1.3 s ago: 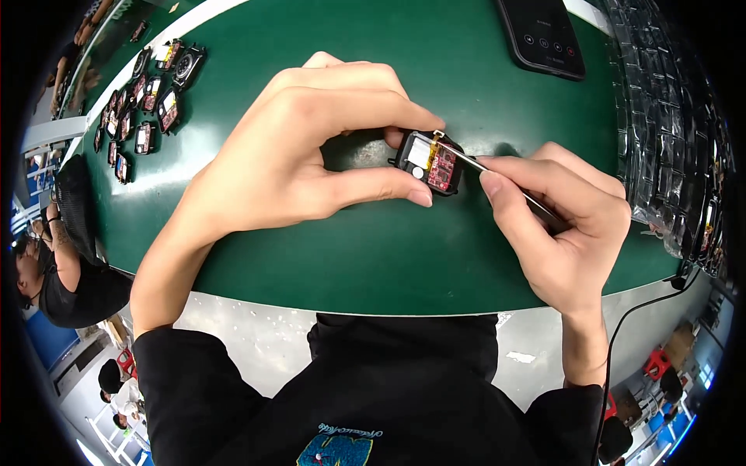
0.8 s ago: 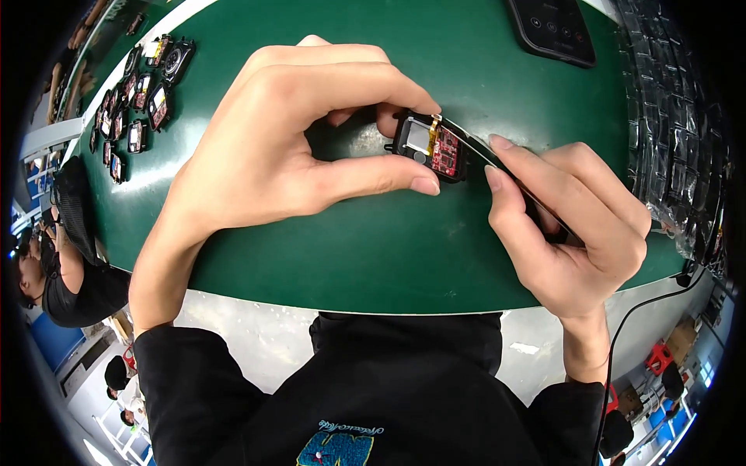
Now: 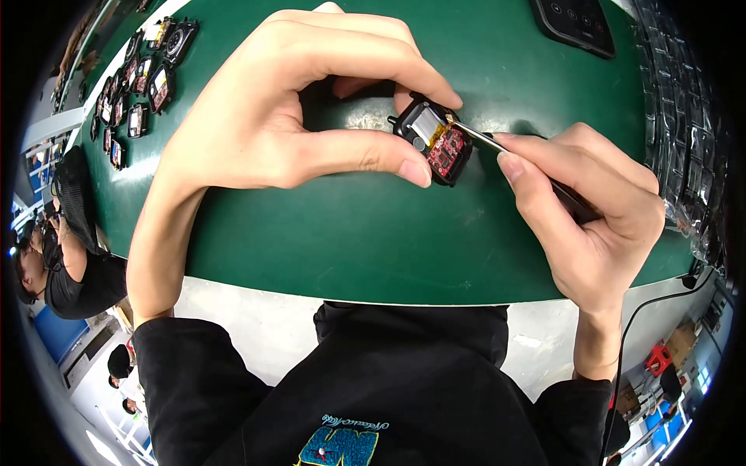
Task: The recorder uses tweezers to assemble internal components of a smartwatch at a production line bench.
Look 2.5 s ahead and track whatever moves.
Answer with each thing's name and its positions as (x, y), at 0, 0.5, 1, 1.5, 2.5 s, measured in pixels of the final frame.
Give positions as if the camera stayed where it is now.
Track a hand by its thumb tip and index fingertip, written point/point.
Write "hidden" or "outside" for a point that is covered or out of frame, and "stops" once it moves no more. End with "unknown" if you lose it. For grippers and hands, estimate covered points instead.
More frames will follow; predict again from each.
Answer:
open smartwatch case with red circuit board: (432, 139) (434, 139) (437, 139) (459, 101) outside
metal tweezers: (515, 158) (513, 160) (513, 162) (553, 171) (554, 159)
left hand: (396, 194)/(443, 102) (399, 190)/(437, 106) (398, 187)/(441, 106) (435, 126)/(483, 59) (380, 160)/(446, 59)
right hand: (517, 166)/(508, 143) (512, 167)/(505, 140) (516, 168)/(506, 143) (545, 175)/(553, 141) (545, 165)/(548, 136)

